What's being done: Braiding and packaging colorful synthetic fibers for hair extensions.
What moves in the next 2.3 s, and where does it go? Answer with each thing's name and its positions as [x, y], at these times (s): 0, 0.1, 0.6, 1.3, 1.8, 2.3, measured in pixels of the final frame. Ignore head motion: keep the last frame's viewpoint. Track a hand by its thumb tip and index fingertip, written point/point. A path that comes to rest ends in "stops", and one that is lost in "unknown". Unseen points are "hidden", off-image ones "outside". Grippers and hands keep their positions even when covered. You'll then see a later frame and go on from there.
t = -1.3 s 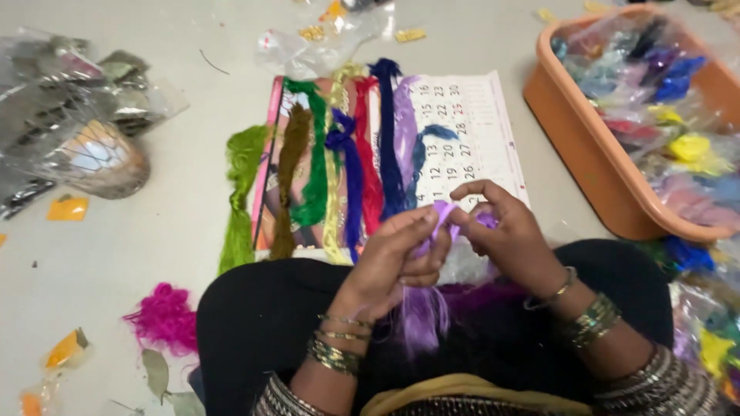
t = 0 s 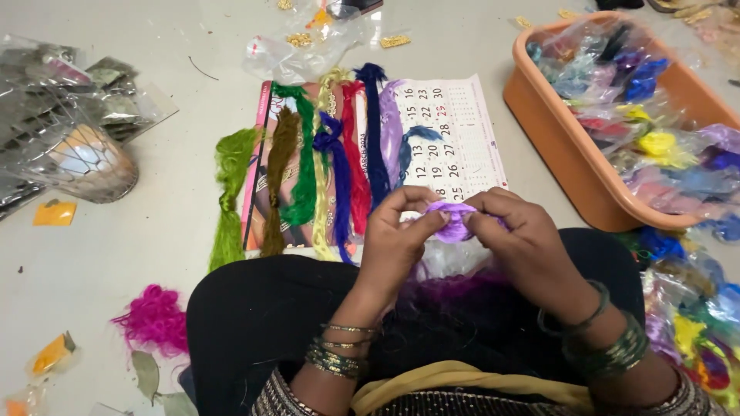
left hand: [443, 217]/[441, 207] [442, 214]/[447, 201] [437, 208]/[446, 215] [424, 210]/[434, 220] [442, 217]/[452, 226] [443, 224]/[436, 216]
right hand: [472, 219]/[462, 219] [474, 219]/[460, 222] [469, 213]/[459, 204] [463, 216]/[453, 182] [474, 212]/[466, 208] [472, 219]/[463, 204]

